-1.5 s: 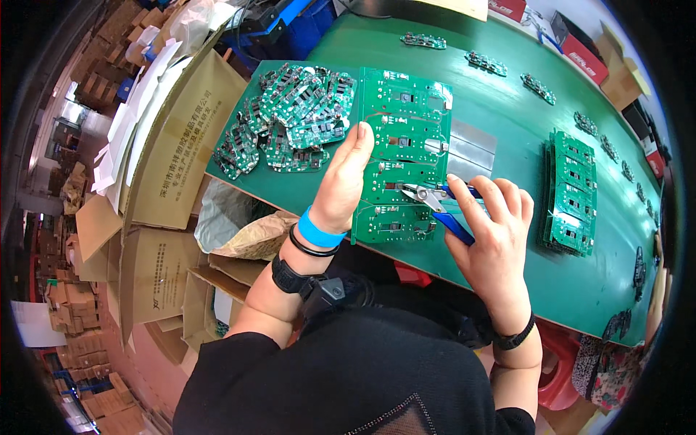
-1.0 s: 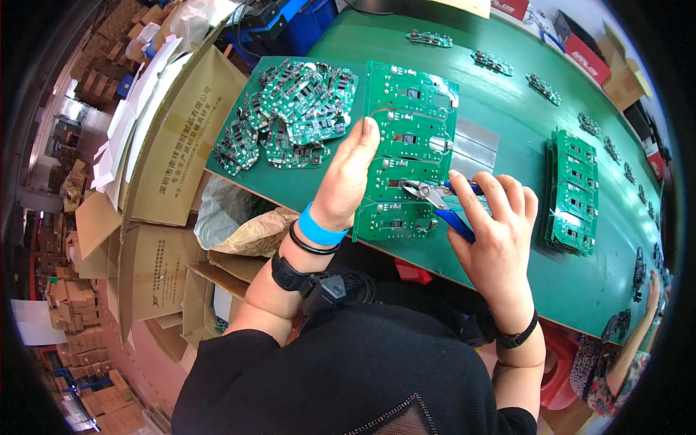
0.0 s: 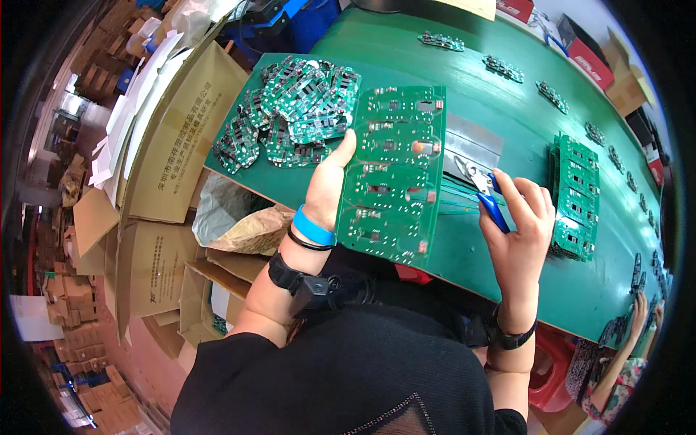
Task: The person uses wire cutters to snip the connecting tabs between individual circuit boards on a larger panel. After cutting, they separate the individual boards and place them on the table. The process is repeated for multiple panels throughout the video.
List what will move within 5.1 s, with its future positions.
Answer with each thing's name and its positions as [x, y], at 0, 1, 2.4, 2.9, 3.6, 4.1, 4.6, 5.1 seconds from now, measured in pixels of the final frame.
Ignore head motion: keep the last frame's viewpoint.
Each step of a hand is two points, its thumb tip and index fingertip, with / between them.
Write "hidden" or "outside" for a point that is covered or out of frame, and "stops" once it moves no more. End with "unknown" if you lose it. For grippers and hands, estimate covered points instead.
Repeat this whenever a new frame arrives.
blue-handled wire cutters: [483, 189] [441, 221] [439, 220] [482, 194] [476, 244] [483, 253] [483, 236] [483, 236]
green circuit board panel: [394, 174] [402, 139] [400, 135] [397, 183] [405, 194] [436, 223] [466, 114] [469, 125]
left hand: [354, 124]/[413, 127] [367, 100]/[404, 97] [356, 94]/[401, 94] [359, 134]/[416, 136] [366, 142]/[424, 148] [404, 162]/[453, 174] [465, 107]/[474, 88] [469, 122]/[479, 106]
right hand: [487, 211]/[498, 173] [455, 247]/[456, 197] [453, 244]/[450, 197] [486, 214]/[495, 180] [480, 262]/[494, 223] [483, 211]/[481, 203] [459, 202]/[459, 200] [454, 200]/[457, 201]

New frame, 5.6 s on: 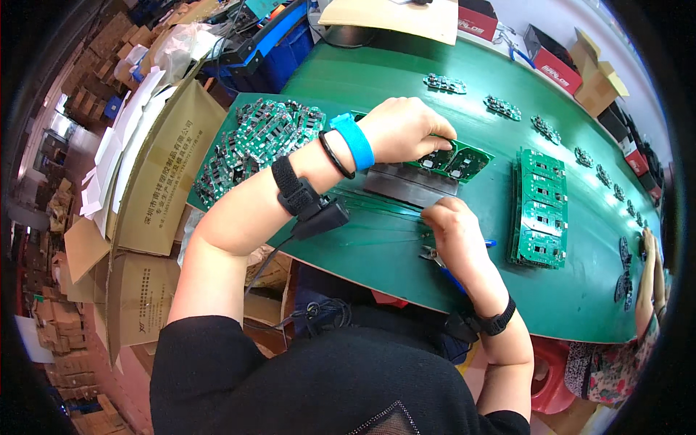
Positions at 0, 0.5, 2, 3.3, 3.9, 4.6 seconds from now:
green circuit board panel: [433, 156] [423, 143] [436, 151] [416, 139] [425, 128] [426, 142]
left hand: [444, 147]/[448, 137] [444, 119]/[440, 111] [455, 126]/[453, 115] [431, 126]/[422, 109] [421, 107]/[410, 117] [422, 112]/[417, 126]
right hand: [428, 221]/[428, 220] [436, 206]/[439, 203] [487, 185]/[503, 168] [466, 145]/[464, 111] [433, 171]/[431, 172] [441, 180]/[436, 182]

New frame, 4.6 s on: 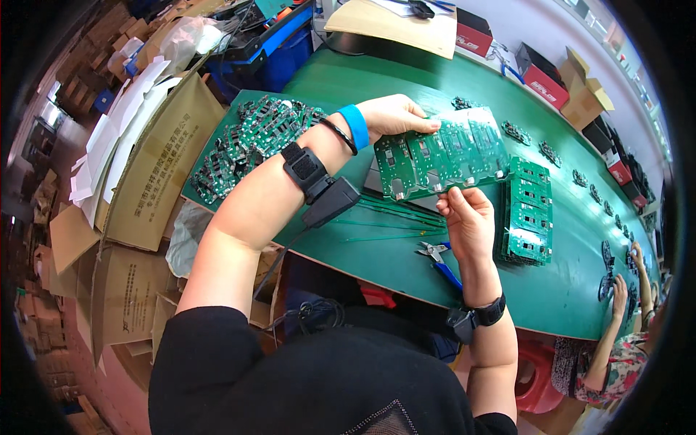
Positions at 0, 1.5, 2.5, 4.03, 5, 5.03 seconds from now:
green circuit board panel: [442, 153] [407, 148] [416, 148] hidden hidden hidden
small green circuit board: hidden hidden hidden [421, 109] [452, 87] [452, 87]
small green circuit board: hidden hidden hidden [434, 91] [399, 69] [399, 69]
small green circuit board: hidden hidden hidden [445, 177] [467, 176] [465, 176]
green panel edge strip: [448, 189] [420, 218] stops
left hand: [440, 125]/[432, 138] [401, 132]/[399, 133] [410, 142]/[408, 126] [424, 80]/[415, 81] [433, 155]/[410, 161] [423, 189]/[399, 185]
right hand: [454, 189]/[448, 190] [434, 143]/[440, 134] [445, 153]/[452, 141] [444, 178]/[451, 167] [468, 181]/[479, 173] [469, 180]/[479, 172]

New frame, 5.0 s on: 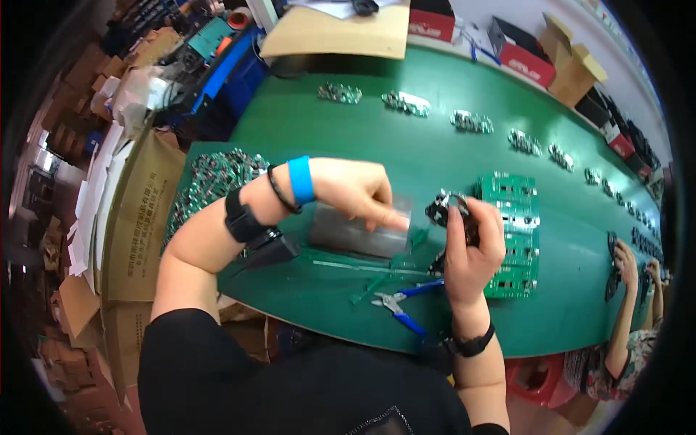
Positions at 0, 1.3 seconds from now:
small green circuit board: [446, 209] [292, 84]
small green circuit board: [440, 261] [414, 247]
left hand: [397, 231]/[373, 226] [285, 78]/[283, 77]
right hand: [451, 213]/[463, 201] [439, 220]/[430, 206]

